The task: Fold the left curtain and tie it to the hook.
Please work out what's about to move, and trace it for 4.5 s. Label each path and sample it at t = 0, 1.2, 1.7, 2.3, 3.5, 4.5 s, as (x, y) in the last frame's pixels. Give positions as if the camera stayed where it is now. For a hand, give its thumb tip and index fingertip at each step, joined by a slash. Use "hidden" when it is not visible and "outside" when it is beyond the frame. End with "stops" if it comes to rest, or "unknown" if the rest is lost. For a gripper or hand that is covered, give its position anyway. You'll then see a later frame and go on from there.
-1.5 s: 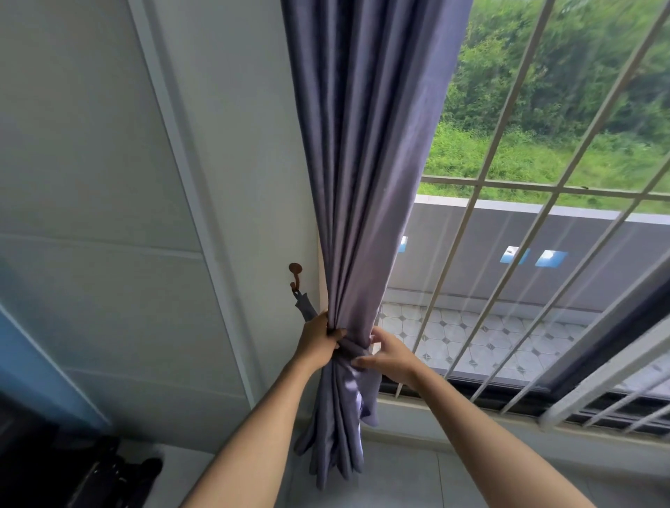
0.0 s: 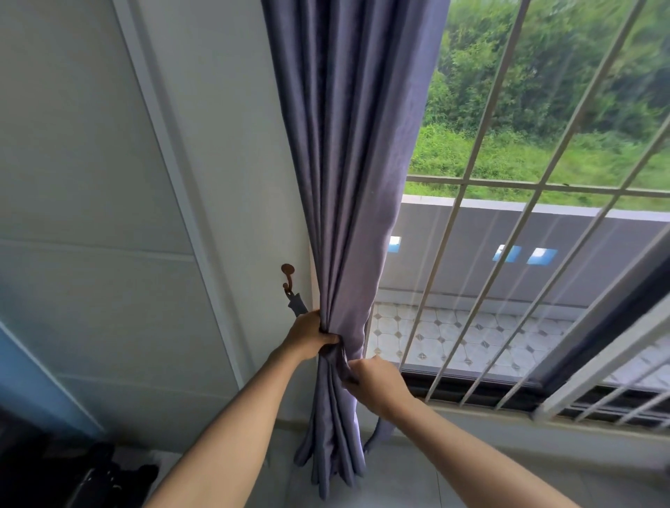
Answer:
purple pleated curtain: (351, 199) (347, 197) (348, 194) (345, 195) (351, 202) (338, 213)
purple fabric curtain tieback: (339, 361) (345, 354) (358, 345) (335, 338) (334, 340) (323, 350)
left hand: (339, 336)/(334, 326) (335, 332)/(330, 322) (333, 333)/(329, 324) (325, 345)/(326, 339) (327, 325)/(328, 322) (313, 326)/(306, 315)
right hand: (349, 378)/(360, 382) (356, 361)/(353, 370) (373, 331)/(375, 337) (338, 311)/(336, 306) (336, 337)/(348, 317) (343, 368)/(336, 367)

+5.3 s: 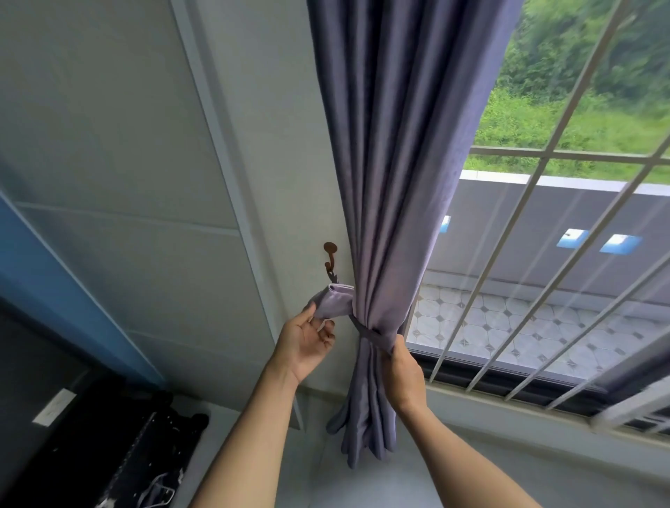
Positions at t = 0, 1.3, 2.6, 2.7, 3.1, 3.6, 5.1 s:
purple pleated curtain: (398, 189) (402, 192) (426, 168) (426, 168) (421, 160) (407, 167) (406, 172)
purple fabric curtain tieback: (364, 330) (359, 338) (393, 327) (400, 330) (413, 338) (400, 333) (389, 329)
left hand: (322, 306)/(330, 301) (364, 390)/(373, 378) (368, 367)/(378, 358) (382, 341)/(378, 319) (411, 302)/(401, 299) (395, 319)/(385, 320) (374, 309)/(373, 312)
right hand: (390, 352)/(387, 356) (391, 349)/(390, 347) (419, 356)/(436, 361) (428, 357)/(450, 363) (438, 356)/(459, 367) (433, 315)/(443, 317) (417, 319)/(417, 299)

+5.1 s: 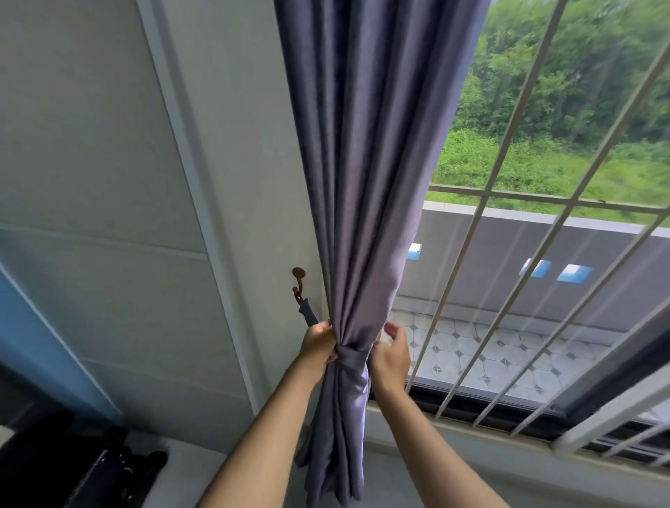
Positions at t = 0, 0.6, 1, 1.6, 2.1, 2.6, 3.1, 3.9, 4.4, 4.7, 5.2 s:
purple pleated curtain: (368, 204) (364, 217) (383, 223) (432, 211) (436, 213) (437, 215) (433, 219) (424, 220) (390, 162) (390, 126) (397, 124)
purple fabric curtain tieback: (352, 354) (354, 354) (351, 354) (344, 342) (345, 344) stops
left hand: (338, 333)/(336, 337) (343, 325)/(346, 322) (340, 328)/(338, 320) (302, 292)/(300, 296) (293, 285)/(300, 298) (295, 288)/(285, 289) (291, 290)/(296, 283) (303, 315)/(291, 296) (344, 294)/(335, 281) (352, 312)/(341, 301) (354, 328)/(349, 324)
right hand: (379, 343)/(379, 324) (365, 373)/(366, 366) (370, 385)/(365, 373) (369, 381)/(373, 374) (376, 387)/(373, 378) (375, 385)/(371, 379) (375, 384)/(369, 376) (371, 377)/(363, 376) (370, 310)/(380, 297) (343, 282)/(372, 264) (376, 291)/(379, 273)

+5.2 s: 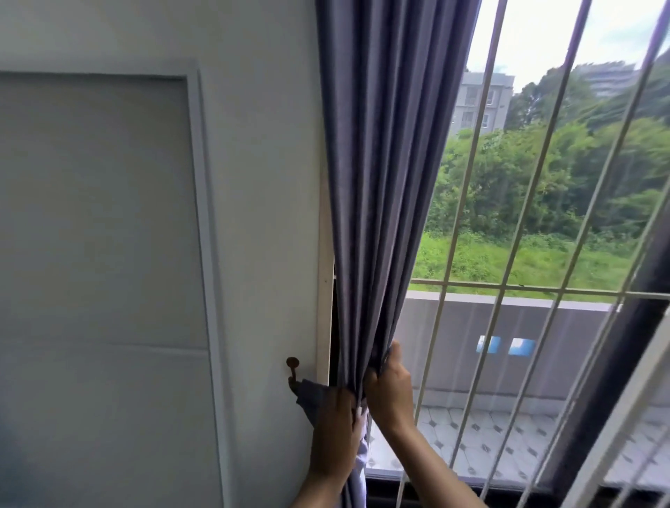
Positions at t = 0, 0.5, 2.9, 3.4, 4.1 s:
left hand: (362, 403)/(354, 401) (349, 328)/(346, 306) (342, 412)/(350, 413) (351, 379)/(355, 370) (360, 372)/(350, 379)
right hand: (377, 366)/(378, 350) (383, 302)/(383, 263) (374, 440)/(361, 422) (362, 373)/(365, 372) (371, 380)/(376, 382)

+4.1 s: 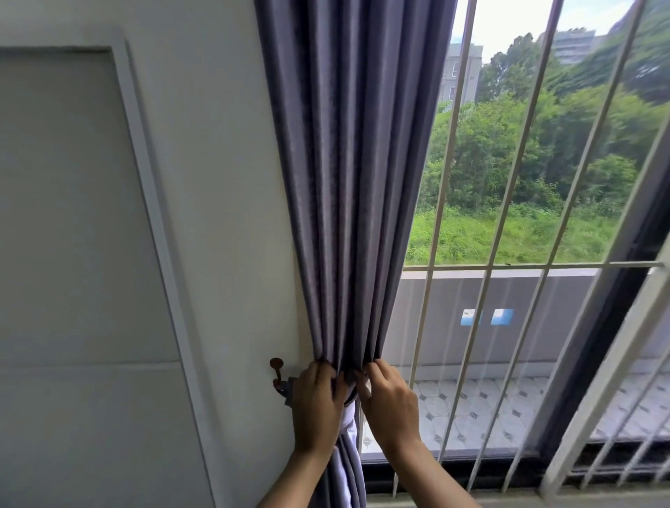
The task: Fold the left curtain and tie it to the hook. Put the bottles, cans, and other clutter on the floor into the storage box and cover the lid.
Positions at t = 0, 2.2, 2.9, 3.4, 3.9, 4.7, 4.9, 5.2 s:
purple pleated curtain: (351, 230) (350, 271) (344, 298) (312, 306) (251, 501) stops
left hand: (348, 373)/(337, 380) (312, 461)/(309, 457) (308, 472)/(302, 475) outside outside outside outside outside
right hand: (360, 379)/(366, 381) (336, 467)/(335, 455) (342, 494)/(339, 498) outside outside outside outside outside

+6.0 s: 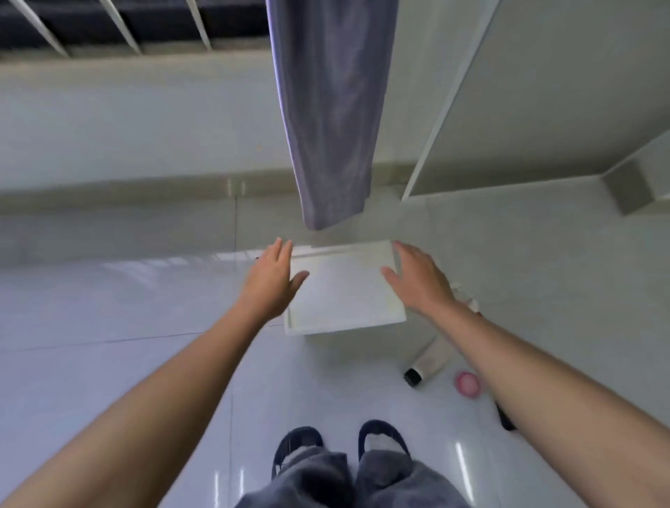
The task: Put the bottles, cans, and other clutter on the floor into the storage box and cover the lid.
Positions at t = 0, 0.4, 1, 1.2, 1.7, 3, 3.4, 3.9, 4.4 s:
white rectangular box lid: (343, 287) (341, 286) (326, 281) (274, 270) (214, 324) (244, 342) stops
left hand: (306, 269)/(286, 240) (294, 285)/(280, 263) (268, 285)/(255, 264) (213, 282)/(195, 262) (167, 350)/(158, 342) (286, 290)/(274, 267) (290, 301)/(282, 273) (428, 294)/(444, 270) (441, 365)/(434, 342)
right hand: (384, 267)/(398, 242) (384, 272)/(391, 254) (372, 261)/(368, 245) (312, 249)/(313, 231) (230, 290)/(237, 280) (372, 271)/(385, 245) (386, 293)/(391, 276) (452, 295)/(453, 286) (468, 333)/(464, 324)

